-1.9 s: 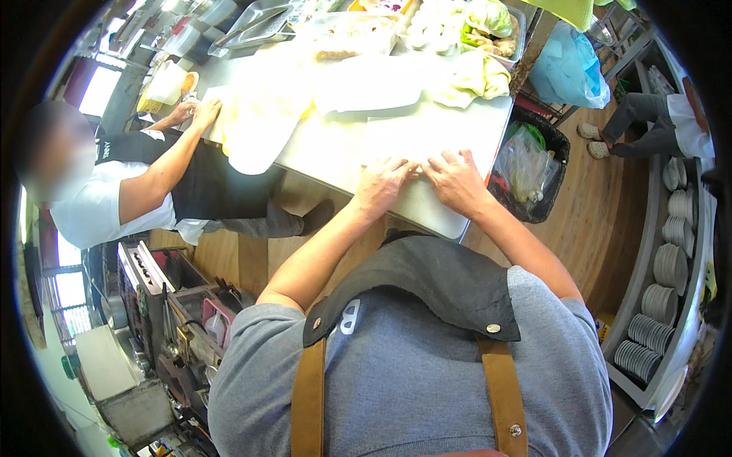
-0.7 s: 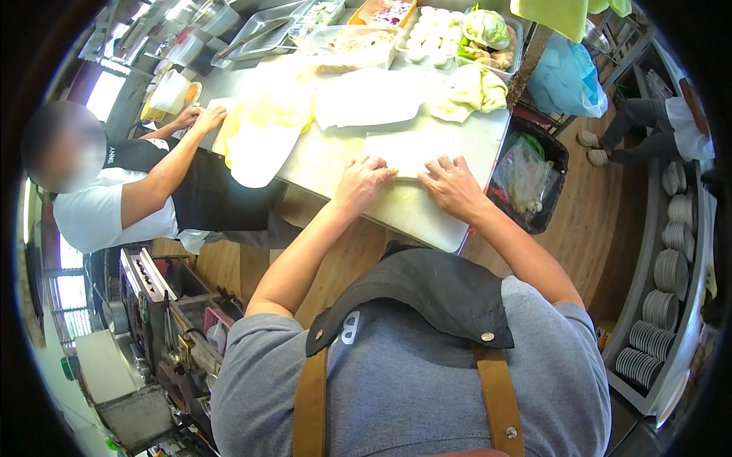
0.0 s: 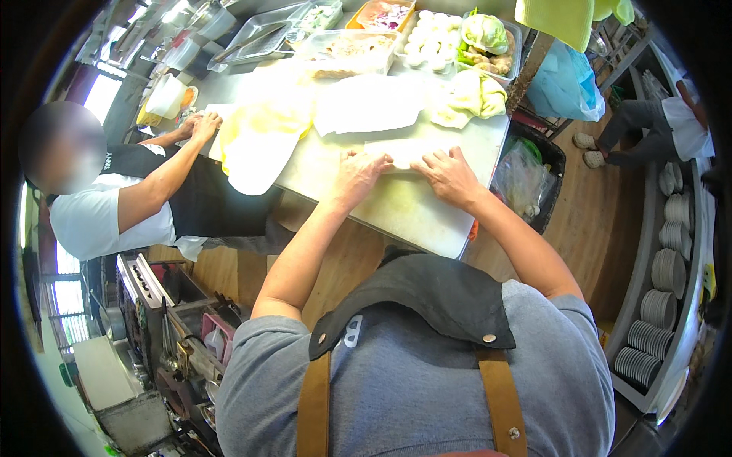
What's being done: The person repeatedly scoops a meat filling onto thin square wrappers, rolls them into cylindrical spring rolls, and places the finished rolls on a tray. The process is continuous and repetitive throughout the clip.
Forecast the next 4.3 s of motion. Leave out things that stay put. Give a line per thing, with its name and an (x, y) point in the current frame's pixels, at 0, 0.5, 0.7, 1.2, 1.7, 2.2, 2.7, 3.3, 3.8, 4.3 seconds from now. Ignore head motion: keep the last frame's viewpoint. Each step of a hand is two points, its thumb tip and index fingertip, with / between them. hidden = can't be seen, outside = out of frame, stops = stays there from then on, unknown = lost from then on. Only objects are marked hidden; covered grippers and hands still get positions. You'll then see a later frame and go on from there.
spring roll: (403, 160) (400, 155) (407, 150) (412, 169) (408, 169) (412, 168) (410, 176) (388, 174) (396, 177) (415, 173)
left hand: (384, 170)/(389, 164) (380, 162)/(387, 155) (403, 164)/(408, 151) (375, 182)/(375, 165) (442, 181)/(452, 171) (426, 178)/(428, 162) (384, 185)/(380, 167) (374, 183)/(368, 173) (371, 185)/(362, 170) (376, 186)/(363, 163)
right hand: (430, 177)/(416, 166) (431, 168)/(418, 157) (426, 164)/(416, 154) (460, 179)/(451, 167) (477, 169)/(470, 158) (481, 135)/(480, 125) (272, 100)/(280, 87) (272, 64)/(287, 73) (300, 17)/(275, 34) (398, 178)/(409, 169)

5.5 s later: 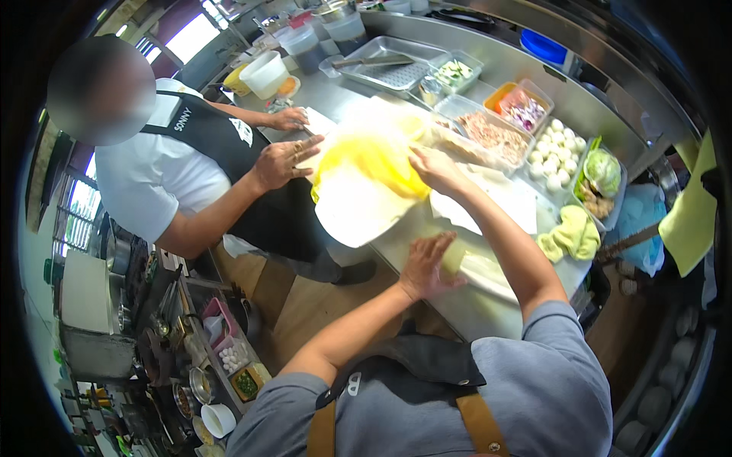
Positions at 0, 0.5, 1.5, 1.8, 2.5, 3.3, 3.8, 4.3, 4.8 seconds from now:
spring roll: (486, 274) (486, 274) (495, 273) (496, 272) (498, 271) (498, 266) (495, 255) (483, 261) (488, 259)
left hand: (461, 280)/(450, 229) (463, 281)/(460, 238) (437, 250)/(447, 223) (432, 244)/(440, 218) (481, 276)/(484, 270) (485, 263)/(487, 260) (484, 258)/(488, 251) (480, 256)/(470, 257) (524, 258)/(516, 260)
right hand: (414, 160)/(415, 149) (383, 119)/(394, 123) (507, 288)/(518, 283) (449, 266)/(456, 255) (512, 295)/(510, 281) (511, 281)/(509, 272) (508, 258)/(508, 251) (505, 268)/(505, 253) (482, 282)/(483, 273)

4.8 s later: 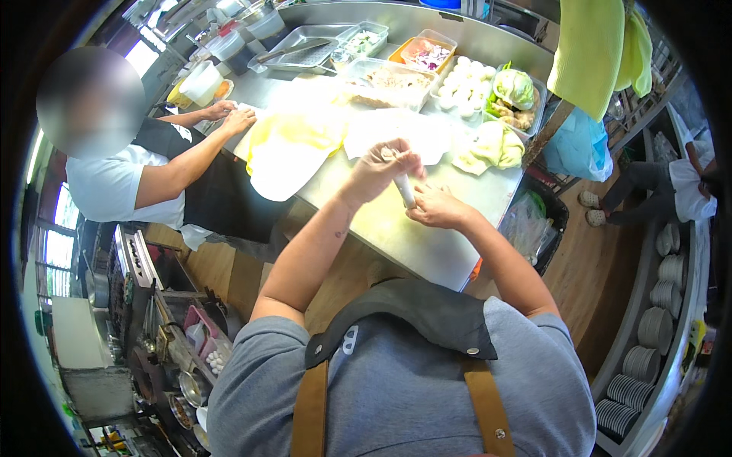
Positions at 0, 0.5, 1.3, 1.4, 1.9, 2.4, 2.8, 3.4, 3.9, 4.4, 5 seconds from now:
spring roll: (403, 183) (437, 169) (390, 231) (346, 268) (259, 415) (260, 445) (262, 443) hidden hidden hidden hidden
left hand: (419, 160)/(416, 166) (452, 177)/(444, 179) (393, 249)/(382, 231) (368, 281)/(361, 259) (267, 414)/(264, 412) (266, 439)/(261, 439) (270, 441)/(266, 441) (269, 358)/(254, 349) (330, 275)/(321, 263) (305, 174)/(299, 167) (316, 164)/(311, 164)
right hand: (412, 213)/(413, 207) (465, 165)/(458, 144) (429, 151)/(410, 150) (342, 193)/(330, 194) (233, 350)/(231, 343) (233, 384)/(232, 382) (255, 373)/(256, 370) (356, 267)/(347, 258) (462, 163)/(456, 153) (454, 173)/(448, 165) (451, 176)/(447, 171)

